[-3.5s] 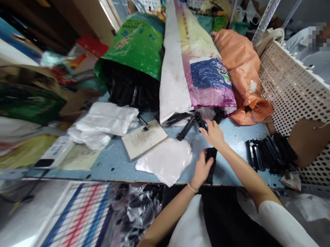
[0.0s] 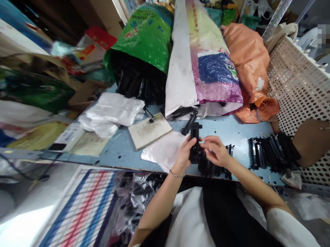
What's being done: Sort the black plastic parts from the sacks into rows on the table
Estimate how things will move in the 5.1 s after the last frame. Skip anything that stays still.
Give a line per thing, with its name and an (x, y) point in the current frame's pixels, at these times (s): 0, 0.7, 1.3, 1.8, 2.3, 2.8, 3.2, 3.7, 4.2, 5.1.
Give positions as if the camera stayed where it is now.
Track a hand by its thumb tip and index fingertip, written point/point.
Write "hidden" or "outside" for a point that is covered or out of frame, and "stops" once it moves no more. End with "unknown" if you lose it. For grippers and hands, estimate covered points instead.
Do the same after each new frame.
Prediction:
black plastic part bundle: (228, 167) (228, 167) (228, 167) (228, 167) (228, 167) (230, 147) stops
black plastic part bundle: (195, 142) (188, 151) (206, 144) (206, 144) (206, 144) (206, 144) (206, 144) (206, 144) (206, 144) (203, 143)
black plastic part bundle: (189, 123) (189, 123) (190, 126) (200, 141) (186, 150) (198, 148) (189, 153) (195, 143) (186, 135) (132, 222)
small clear plastic bag: hidden hidden hidden hidden hidden hidden hidden (175, 150) (171, 152) (139, 224)
left hand: (196, 138)/(200, 139) (192, 150)/(188, 143) (193, 147)/(186, 136) unknown
right hand: (206, 148)/(200, 143) (191, 151)/(192, 152) (193, 135)/(196, 132) (205, 135)/(206, 137) (215, 156)/(217, 157) (228, 152)/(233, 141) (193, 173)/(194, 156) (199, 150)/(196, 151) (188, 145)/(187, 145) (195, 149)/(195, 141)

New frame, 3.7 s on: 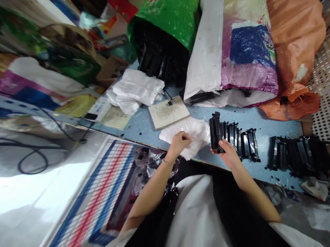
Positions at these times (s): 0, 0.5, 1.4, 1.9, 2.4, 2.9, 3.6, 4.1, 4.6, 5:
black plastic part bundle: (234, 137) (234, 137) (234, 137) (234, 137) (234, 137) (234, 137) (234, 137) (233, 134) (221, 140) (217, 140)
black plastic part bundle: (225, 132) (225, 132) (222, 134) (210, 152) (217, 153) (205, 147) (202, 145) hidden hidden hidden
black plastic part bundle: (216, 132) (207, 123) (153, 193) hidden hidden hidden hidden hidden hidden hidden
small clear plastic bag: (192, 137) (188, 138) (158, 195) hidden hidden hidden hidden hidden hidden hidden
left hand: (194, 138)/(190, 140) (181, 139)/(189, 134) (161, 191)/(167, 184) unknown
right hand: (219, 141)/(215, 141) (208, 134)/(205, 134) (213, 139)/(214, 131) (215, 160)/(208, 161) (221, 162)/(220, 158) (208, 153)/(200, 156) (204, 152)/(202, 157) (225, 141)/(227, 133) (227, 143)/(219, 143) (220, 148)/(225, 140)

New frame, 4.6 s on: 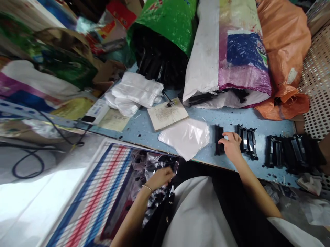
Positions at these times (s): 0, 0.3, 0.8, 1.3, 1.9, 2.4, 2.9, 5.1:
black plastic part bundle: (251, 143) (251, 143) (251, 143) (251, 143) (251, 143) (251, 143) (251, 143) (232, 143)
black plastic part bundle: (242, 138) (242, 138) (242, 138) (242, 138) (242, 138) (242, 137) (227, 142) hidden
black plastic part bundle: (219, 140) (216, 140) (205, 150) (208, 147) (199, 138) (158, 186) hidden hidden
small clear plastic bag: hidden (190, 137) (190, 137) (189, 139) (196, 137) (162, 189) hidden hidden
left hand: (180, 166)/(177, 172) (191, 143)/(191, 146) (189, 141)/(186, 146) (180, 142)/(186, 142) (193, 158)/(200, 147) (162, 188)/(164, 185) (183, 167)/(180, 173) (182, 168)/(181, 172)
right hand: (226, 142)/(217, 143) (219, 148)/(223, 140) (215, 157)/(204, 163) (214, 156)/(203, 152) (201, 149)/(199, 152) (234, 145)/(237, 138) (228, 151)/(232, 146) (238, 148)/(233, 144)

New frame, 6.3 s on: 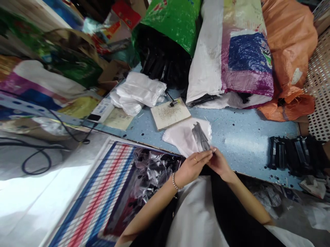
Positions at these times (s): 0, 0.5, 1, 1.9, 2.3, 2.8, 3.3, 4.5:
black plastic part bundle: (202, 140) (161, 196) hidden hidden hidden hidden hidden hidden
black plastic part bundle: hidden hidden hidden (235, 147) (233, 140) (231, 144) (253, 148) (253, 148)
black plastic part bundle: hidden hidden hidden hidden hidden hidden (249, 119) (250, 139)
small clear plastic bag: (200, 138) (163, 194) hidden hidden hidden hidden hidden hidden
left hand: (199, 161)/(211, 152) (168, 191)/(171, 190) unknown
right hand: (209, 148)/(205, 149) (210, 158)/(206, 153) (215, 129)/(212, 125) (235, 132)/(234, 134) (223, 152)/(223, 154) (244, 100)/(246, 99) (239, 129)/(237, 127) (230, 97)/(229, 96)

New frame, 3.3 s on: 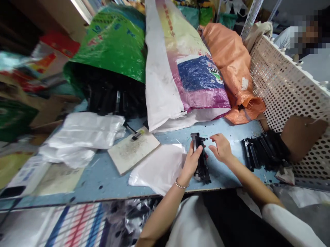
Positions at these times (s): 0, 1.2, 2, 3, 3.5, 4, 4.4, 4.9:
black plastic part bundle: (199, 154) (214, 170) stops
black plastic part bundle: hidden (196, 108) (187, 151) hidden hidden hidden (207, 175) (207, 175)
black plastic part bundle: hidden hidden hidden hidden hidden (194, 154) (191, 165) (194, 163)
left hand: (202, 144)/(201, 143) (193, 155)/(189, 147) (189, 146)/(186, 140) (198, 162)/(192, 148) unknown
right hand: (209, 148)/(207, 144) (196, 114)/(195, 113) (197, 156)/(198, 156) unknown

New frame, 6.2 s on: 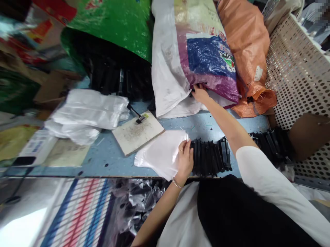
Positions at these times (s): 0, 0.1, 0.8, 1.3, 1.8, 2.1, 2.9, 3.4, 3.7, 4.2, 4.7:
black plastic part bundle: (225, 154) (225, 154) (225, 154) (225, 154) (225, 154) (225, 154) (227, 145) (229, 142) stops
black plastic part bundle: hidden hidden (191, 137) (198, 147) (196, 153) (186, 150) (192, 150) (199, 150) (194, 147) (178, 134) (179, 159)
left hand: (192, 149)/(191, 141) (197, 150)/(195, 140) (198, 136)/(193, 129) (202, 156)/(195, 135) (199, 156)/(193, 144) (190, 145)/(183, 140) (190, 140)/(191, 142) (186, 155)/(183, 151) (174, 156)/(171, 159) (166, 157)/(169, 157) (160, 159)/(161, 143)
right hand: (194, 93)/(193, 87) (189, 95)/(189, 90) (205, 155)/(202, 152) (200, 150)/(196, 135) (201, 148)/(204, 145) (192, 171)/(197, 167) (223, 148)/(224, 137) (200, 165)/(199, 157) (196, 161)/(194, 156) (182, 143)/(179, 144) (191, 158)/(179, 172)

